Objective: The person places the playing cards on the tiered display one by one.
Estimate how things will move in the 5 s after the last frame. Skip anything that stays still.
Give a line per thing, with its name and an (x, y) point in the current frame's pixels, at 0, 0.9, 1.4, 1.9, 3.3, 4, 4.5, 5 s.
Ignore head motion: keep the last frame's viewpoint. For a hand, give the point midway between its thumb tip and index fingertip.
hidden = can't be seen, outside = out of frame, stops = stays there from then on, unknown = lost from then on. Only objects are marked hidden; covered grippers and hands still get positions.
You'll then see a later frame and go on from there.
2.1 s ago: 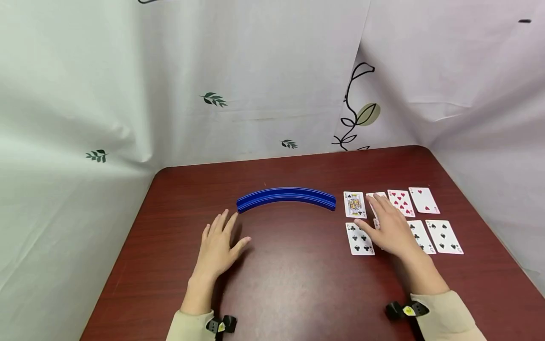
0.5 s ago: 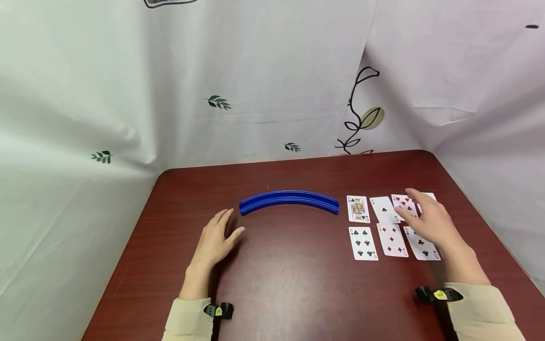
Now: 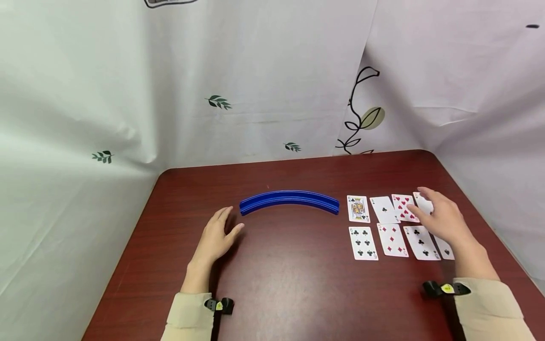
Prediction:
two of hearts playing card: (425, 204) (426, 203) (427, 204) (428, 205) (429, 202) (434, 200) (429, 191) (417, 187)
left hand: (232, 217) (233, 214) (235, 213) (235, 212) (241, 205) stops
right hand: (415, 198) (427, 198) (431, 203) (432, 202) (430, 200) (443, 190) (446, 184) (435, 180)

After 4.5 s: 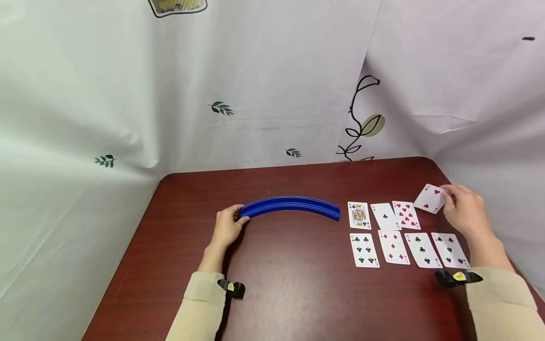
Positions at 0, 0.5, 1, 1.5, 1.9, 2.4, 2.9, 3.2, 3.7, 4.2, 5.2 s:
two of hearts playing card: (430, 198) (418, 193) (404, 193) (391, 191) (377, 189) (360, 185) (345, 184) (338, 184) (327, 186) (318, 186) (306, 188)
right hand: (446, 191) (436, 187) (420, 187) (403, 184) (388, 182) (370, 177) (354, 176) (346, 177) (334, 179) (323, 180) (309, 181)

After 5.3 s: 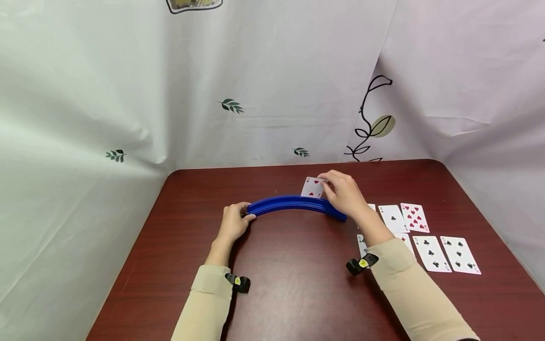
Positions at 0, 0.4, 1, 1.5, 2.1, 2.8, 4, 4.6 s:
two of hearts playing card: (313, 188) (308, 188) (296, 189) (290, 191) (284, 191) (276, 192) (265, 195) (261, 197)
right hand: (317, 181) (311, 181) (298, 183) (294, 183) (287, 184) (278, 185) (265, 188) (261, 189)

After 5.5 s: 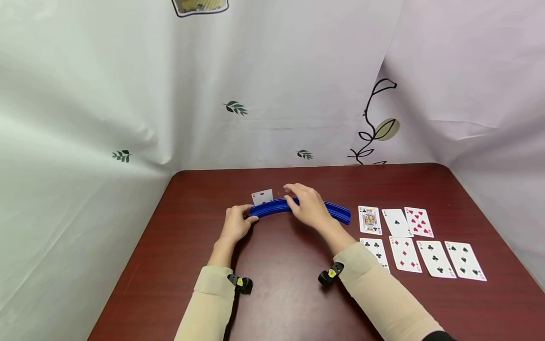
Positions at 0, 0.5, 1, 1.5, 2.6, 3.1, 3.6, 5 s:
right hand: (280, 193) (291, 197) (302, 199) (317, 199) (342, 205) (352, 207) (361, 209) (387, 215)

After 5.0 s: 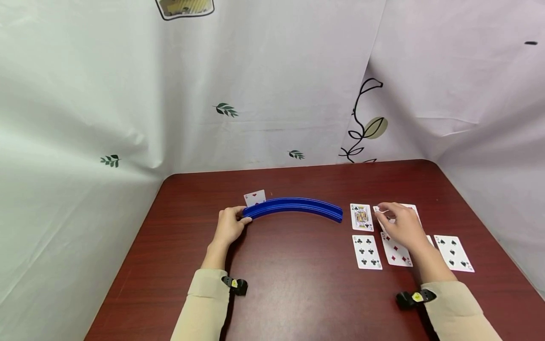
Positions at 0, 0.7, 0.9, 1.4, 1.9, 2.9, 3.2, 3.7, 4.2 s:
right hand: (377, 211) (390, 216) (394, 217) (402, 218) (412, 221) (431, 227) (438, 232) (443, 236) (446, 243)

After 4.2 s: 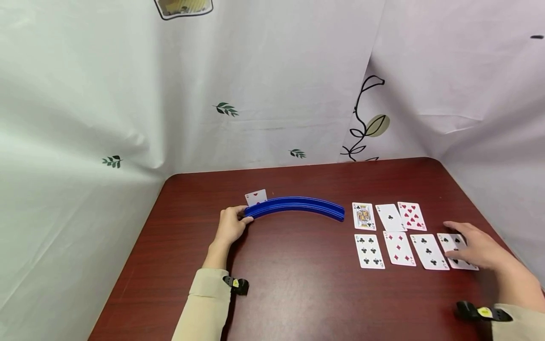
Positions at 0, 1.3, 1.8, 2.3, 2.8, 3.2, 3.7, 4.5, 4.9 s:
five of spades playing card: (457, 251) (459, 254) (462, 251) (471, 235) (457, 218) (441, 213) (425, 208) (405, 207) (393, 204)
right hand: (450, 242) (460, 250) (463, 246) (481, 224) (470, 211) (453, 207) (435, 203) (412, 200) (402, 198)

